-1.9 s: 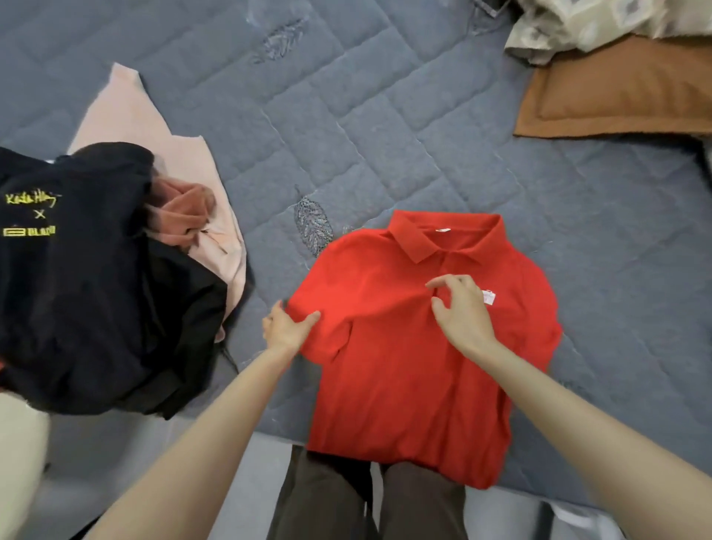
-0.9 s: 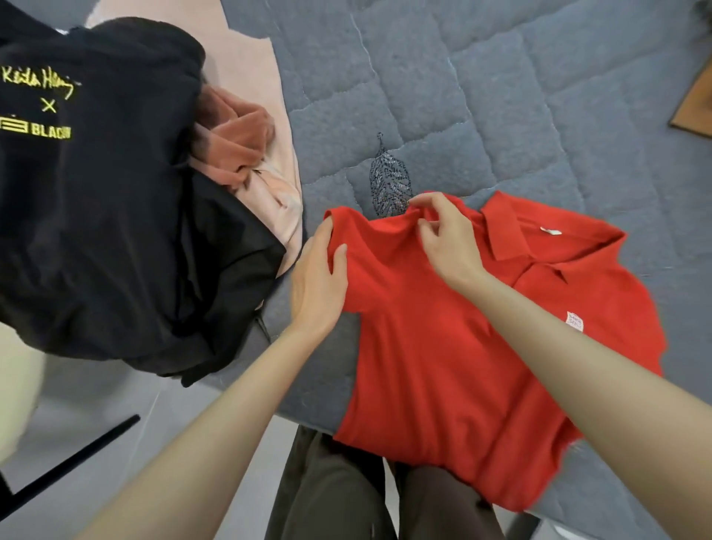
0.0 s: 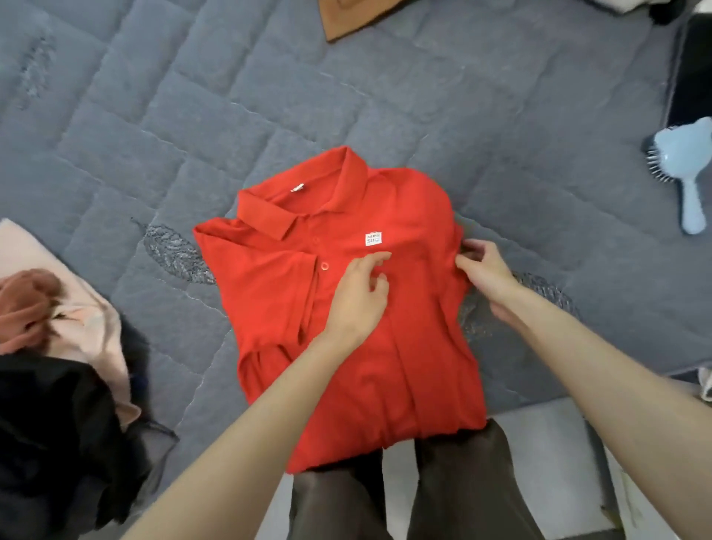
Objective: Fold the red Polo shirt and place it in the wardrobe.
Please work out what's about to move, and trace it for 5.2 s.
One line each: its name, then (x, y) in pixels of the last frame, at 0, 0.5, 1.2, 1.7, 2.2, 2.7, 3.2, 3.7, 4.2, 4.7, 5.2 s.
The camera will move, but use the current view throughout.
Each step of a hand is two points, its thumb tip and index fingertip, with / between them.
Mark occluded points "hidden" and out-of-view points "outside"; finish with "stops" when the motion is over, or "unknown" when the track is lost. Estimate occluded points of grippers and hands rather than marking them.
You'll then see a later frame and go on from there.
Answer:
red polo shirt: (358, 312) (374, 311) (380, 315) (398, 319) (370, 320) (340, 313) (339, 311) (333, 313) (332, 311) (327, 318) (317, 285)
left hand: (379, 278)/(389, 254) (438, 237)/(436, 217) (466, 259)/(451, 239) (490, 192)/(495, 191) (368, 232)/(385, 225) (296, 269)/(298, 253) (371, 249)/(355, 238) (332, 254)/(320, 245) (276, 280)/(214, 205) (252, 255)/(235, 221) (222, 199)/(204, 152)
right hand: (453, 259)/(462, 245) (466, 275)/(471, 272) (466, 316)/(478, 303) (505, 286)/(534, 264) (426, 304)/(446, 292) (380, 262)/(376, 242) (448, 234)/(406, 217) (406, 202)/(416, 194) (364, 244)/(367, 158) (383, 196)/(380, 205) (346, 173)/(346, 135)

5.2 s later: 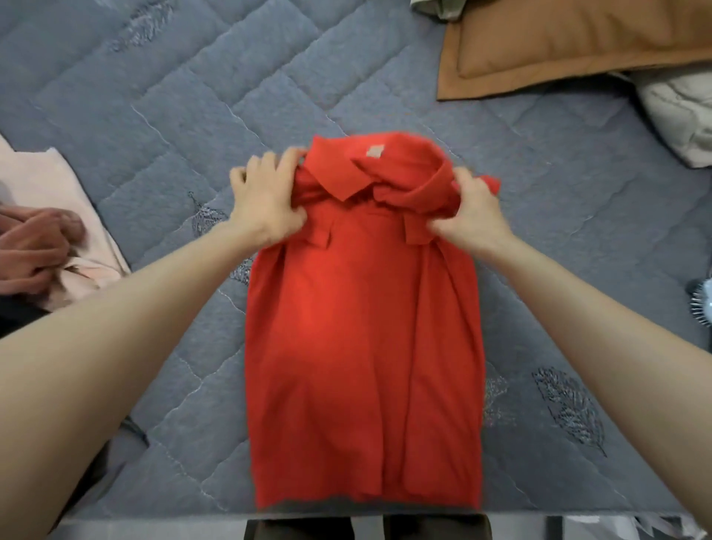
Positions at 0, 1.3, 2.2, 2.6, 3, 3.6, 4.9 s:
red polo shirt: (365, 323) (367, 299) (365, 369) (365, 381) (365, 371) (363, 373) (367, 340)
left hand: (300, 208)/(300, 157) (344, 183)/(339, 142) (300, 329)/(323, 300) (319, 322)/(323, 303) (272, 252)/(250, 262) (230, 263)/(220, 261) (267, 336)/(296, 292)
right hand: (431, 223)/(440, 188) (411, 182)/(416, 140) (456, 332)/(436, 307) (430, 345)/(433, 327) (369, 313)/(375, 270) (360, 311)/(382, 262) (455, 350)/(428, 307)

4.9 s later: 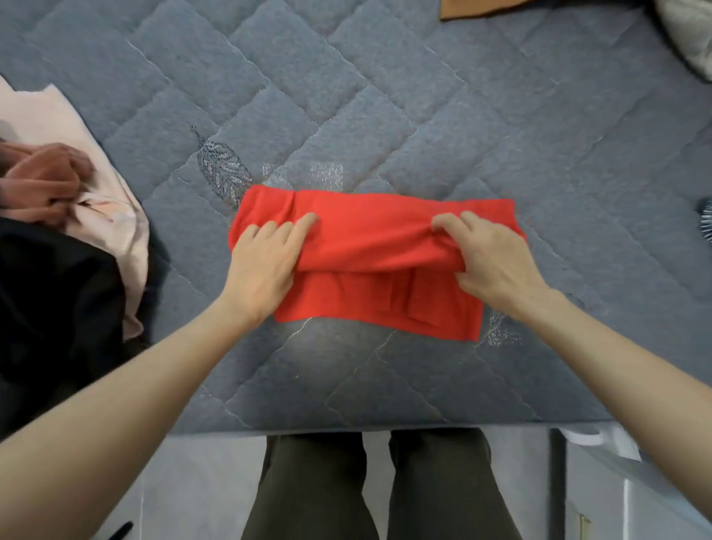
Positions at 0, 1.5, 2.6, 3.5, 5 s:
red polo shirt: (376, 258) (370, 279) (374, 279) (370, 277) (395, 245)
left hand: (279, 258)/(305, 215) (246, 205)/(251, 221) (317, 247)/(254, 230) (313, 298)/(272, 278) (305, 311)/(324, 304)
right hand: (463, 265)/(436, 224) (380, 277)/(399, 234) (425, 261)/(494, 245) (417, 271)/(465, 226) (449, 309)/(431, 273)

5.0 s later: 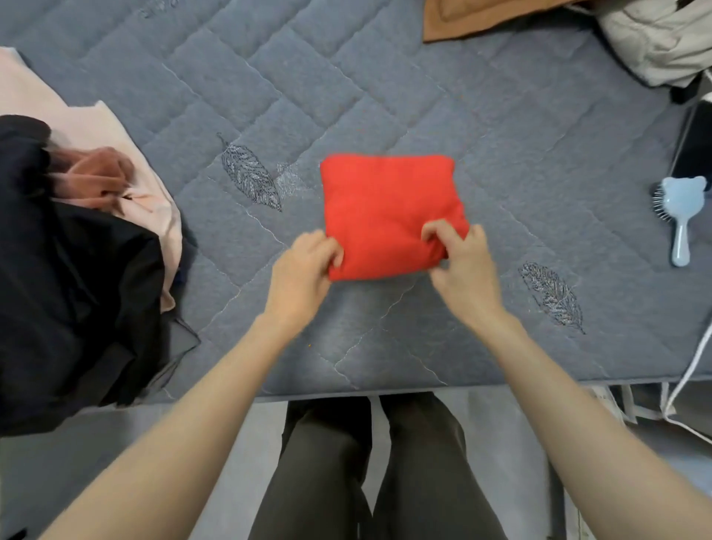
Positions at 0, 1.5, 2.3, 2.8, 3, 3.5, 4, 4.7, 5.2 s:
red polo shirt: (392, 215) (374, 285) outside hidden hidden hidden hidden hidden hidden
left hand: (319, 273)/(335, 266) (308, 264)/(314, 280) outside unknown
right hand: (437, 268)/(421, 237) (398, 239)/(408, 230) outside unknown

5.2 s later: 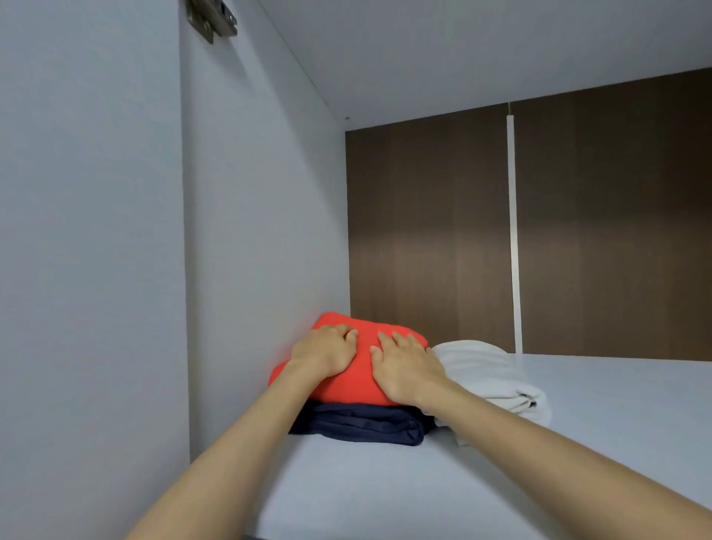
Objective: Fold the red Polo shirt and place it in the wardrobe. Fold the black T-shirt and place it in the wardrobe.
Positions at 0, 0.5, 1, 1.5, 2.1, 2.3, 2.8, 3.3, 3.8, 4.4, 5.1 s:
red polo shirt: (356, 362) (368, 363) (384, 428) (384, 428) hidden hidden hidden hidden hidden hidden hidden
left hand: (353, 328)/(350, 326) (357, 327)/(359, 308) (596, 496)/(575, 417) unknown
right hand: (374, 344)/(383, 328) (396, 337)/(397, 313) outside/(698, 458) unknown

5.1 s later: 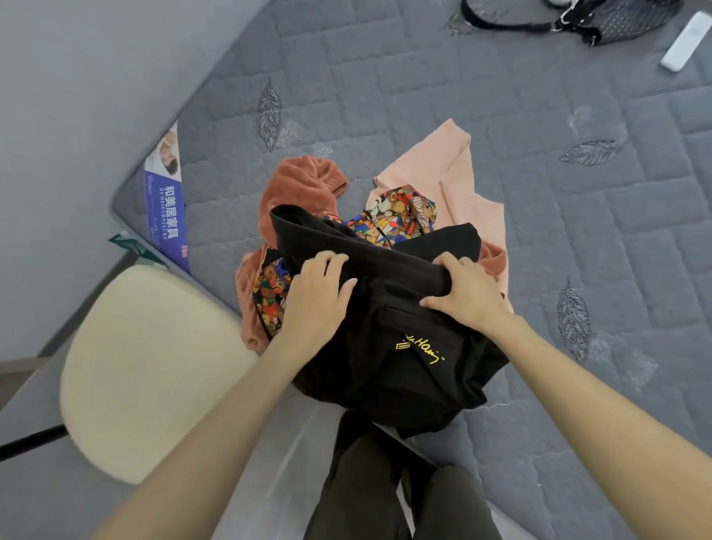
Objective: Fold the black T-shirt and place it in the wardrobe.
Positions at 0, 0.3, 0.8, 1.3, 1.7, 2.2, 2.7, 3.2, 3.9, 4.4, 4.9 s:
black shorts with yellow print: (384, 328) (392, 333) (374, 355) outside outside outside outside outside outside outside outside
left hand: (355, 278)/(346, 254) (351, 272)/(363, 231) (306, 305)/(292, 305) outside outside unknown
right hand: (420, 299)/(432, 267) (424, 315)/(432, 300) (412, 297)/(410, 291) outside outside unknown

